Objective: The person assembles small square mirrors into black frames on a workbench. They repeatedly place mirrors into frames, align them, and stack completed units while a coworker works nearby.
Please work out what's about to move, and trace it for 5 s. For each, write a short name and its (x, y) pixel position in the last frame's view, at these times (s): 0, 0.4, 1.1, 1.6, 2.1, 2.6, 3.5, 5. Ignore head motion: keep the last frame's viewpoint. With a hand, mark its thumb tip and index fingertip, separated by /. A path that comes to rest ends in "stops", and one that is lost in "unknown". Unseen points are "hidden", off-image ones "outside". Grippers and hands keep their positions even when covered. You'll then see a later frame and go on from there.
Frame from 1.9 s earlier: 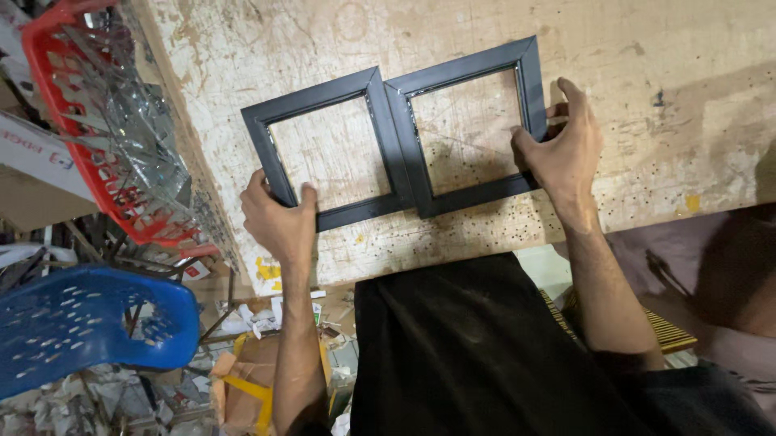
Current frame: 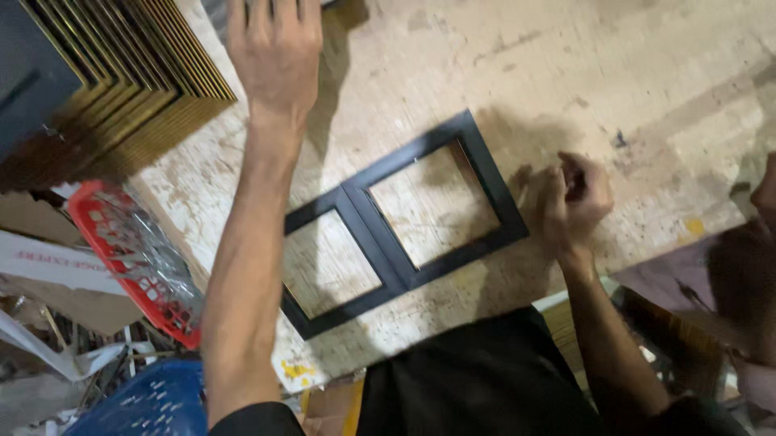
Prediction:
black square frame: (325, 260) (325, 260) (325, 260) (325, 260) (325, 260) (325, 260) (325, 260) (313, 246)
small square mirror: hidden (316, 98) (548, 168) (443, 213) (458, 231) (434, 195) stops
small square mirror: hidden hidden (342, 79) (340, 112) (340, 112) (340, 112) (328, 94) (314, 243)
left hand: (300, 15)/(303, 13) (329, 121)/(333, 122) (346, 133)/(335, 132) (396, 221)/(367, 148) (423, 268)/(412, 229) (407, 253)/(392, 223) (331, 132)/(287, 125) (303, 278)/(279, 264)
right hand: (561, 167)/(566, 154) (547, 184)/(521, 168) (599, 177)/(581, 160) (544, 213)/(538, 189) (518, 225)/(521, 180) (479, 196)/(492, 150) (365, 113)/(384, 55) (363, 271)/(362, 241)

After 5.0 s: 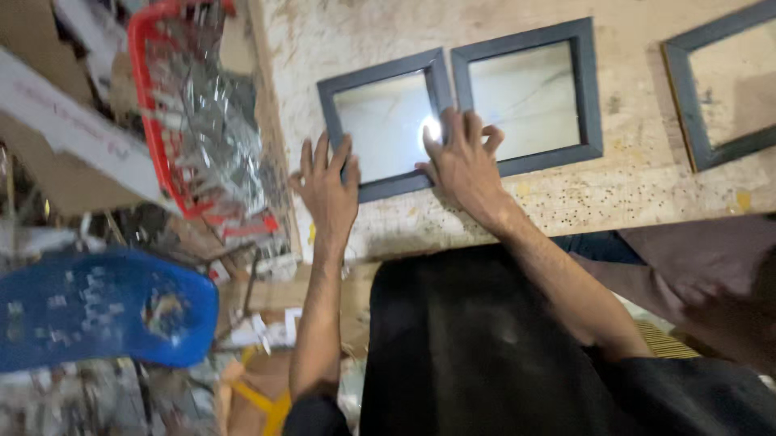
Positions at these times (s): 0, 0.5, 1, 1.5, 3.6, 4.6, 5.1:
black square frame: (386, 125) (372, 141) (433, 114) (501, 111) hidden hidden hidden
black square frame: (734, 85) (734, 85) (734, 85) (734, 85) (734, 85) (483, 92) (447, 104)
black square frame: hidden hidden hidden hidden outside (659, 95) (533, 133)
small square mirror: (386, 125) (373, 140) (433, 117) (502, 111) hidden hidden hidden
left hand: (358, 159)/(341, 136) (340, 163)/(317, 166) (378, 149)/(353, 143) (464, 146)/(435, 125) (204, 77)/(165, 66) (416, 123)/(385, 92) (403, 136)/(378, 118)
right hand: (418, 171)/(428, 141) (420, 187)/(426, 145) (524, 147)/(521, 134) (557, 129)/(598, 95) (645, 22)/outside (657, 132)/(697, 115) unknown

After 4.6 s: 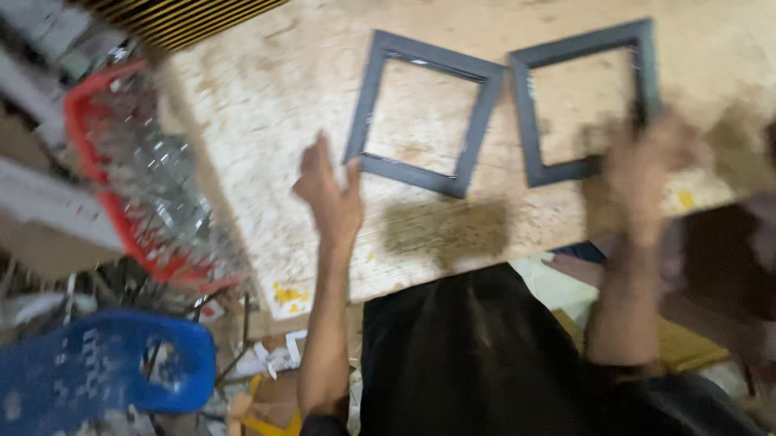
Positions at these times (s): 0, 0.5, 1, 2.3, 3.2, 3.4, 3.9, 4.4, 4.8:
black square frame: (422, 115) (388, 133) (359, 148) (355, 157) (358, 161) stops
black square frame: (584, 103) (472, 155) hidden (479, 119) stops
small square mirror: hidden hidden hidden hidden hidden hidden hidden outside (517, 108)
left hand: (360, 158)/(323, 134) (350, 172)/(323, 158) (321, 193)/(300, 183) (329, 206)/(299, 198) (324, 208)/(302, 198) (321, 208)/(305, 198) (338, 100)/(318, 75) outside (504, 147)/(512, 127)

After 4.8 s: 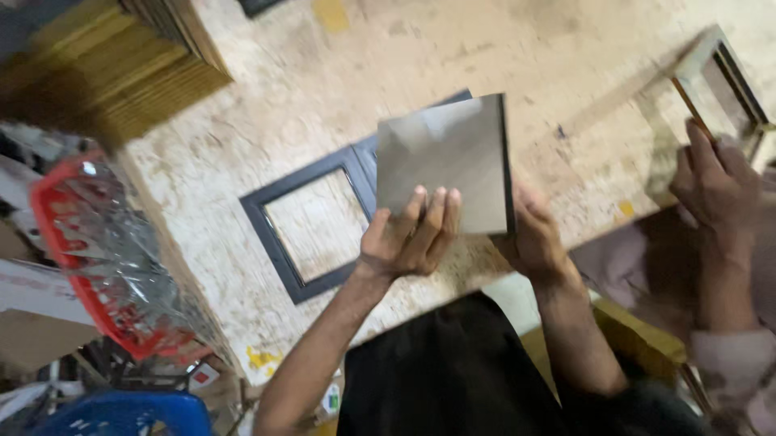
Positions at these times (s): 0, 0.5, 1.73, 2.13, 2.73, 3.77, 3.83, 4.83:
black square frame: (315, 224) (315, 224) (315, 224) (315, 224) (315, 224) (315, 220) (315, 220) (420, 187)
black square frame: (430, 163) (430, 163) (430, 163) (430, 163) (430, 163) (430, 163) (430, 163) (408, 181)
small square mirror: (444, 167) (509, 159) (427, 175) (427, 175) (427, 175) (427, 175) (427, 175) hidden
small square mirror: hidden hidden hidden outside (399, 187) (317, 219) (315, 220) (422, 187)
left hand: (441, 201)/(445, 182) (440, 229)/(422, 193) (381, 136)/(364, 96) outside (398, 269)/(394, 255) (300, 255)/(262, 243) (297, 258)/(257, 257) (397, 227)/(348, 213)
right hand: (523, 193)/(495, 162) (540, 181)/(563, 136) (483, 186)/(489, 162) (480, 197)/(479, 179) (444, 220)/(444, 180) (364, 240)/(352, 215) (369, 244)/(358, 217) (455, 202)/(477, 162)

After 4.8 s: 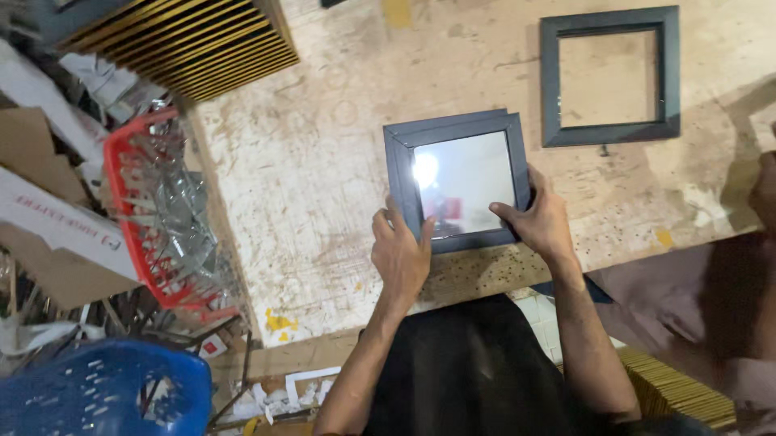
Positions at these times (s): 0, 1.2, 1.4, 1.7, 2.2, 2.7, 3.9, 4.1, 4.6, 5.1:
black square frame: (461, 184) (209, 48) hidden hidden hidden hidden hidden hidden hidden hidden
black square frame: (451, 176) (209, 54) hidden hidden hidden hidden hidden hidden hidden hidden
black square frame: (610, 76) (610, 76) (610, 76) (610, 76) (610, 76) (449, 142) (356, 200) stops
black square frame: hidden hidden hidden hidden hidden outside (514, 127) (487, 135) (505, 144) (474, 167)
small square mirror: (463, 184) (217, 45) hidden hidden hidden hidden hidden hidden hidden hidden
left hand: (432, 220)/(387, 199) (147, 131)/(131, 127) unknown
right hand: (494, 204)/(522, 169) (319, 14)/outside (321, 21)/outside unknown

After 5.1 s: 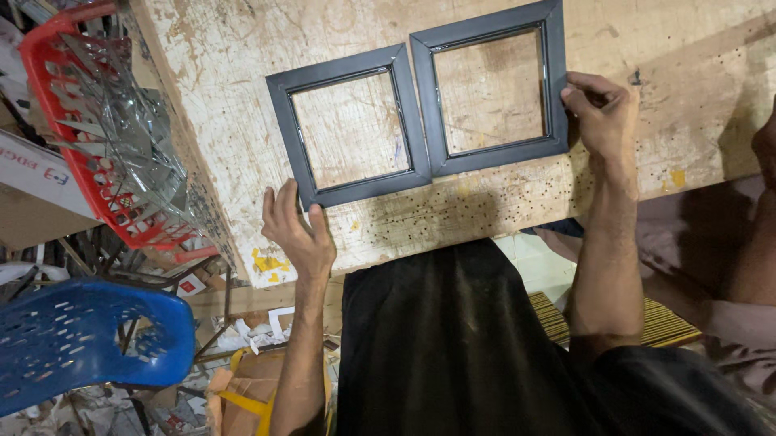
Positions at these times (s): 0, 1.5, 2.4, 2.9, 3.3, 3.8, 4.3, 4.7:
black square frame: (349, 127) (353, 131) (348, 137) (348, 143) stops
small square mirror: hidden hidden hidden hidden hidden (510, 99) (487, 102) (481, 102)
left hand: (318, 203)/(293, 182) (322, 208)/(296, 187) (319, 212)/(294, 191) (387, 32)/outside unknown
right hand: (564, 93)/(565, 76) (546, 109)/(568, 72) (538, 114)/(564, 78) (625, 109)/(613, 110) (617, 127)/(599, 120) (571, 139)/(575, 94) (541, 120)/(553, 85) (529, 123)/(544, 87)

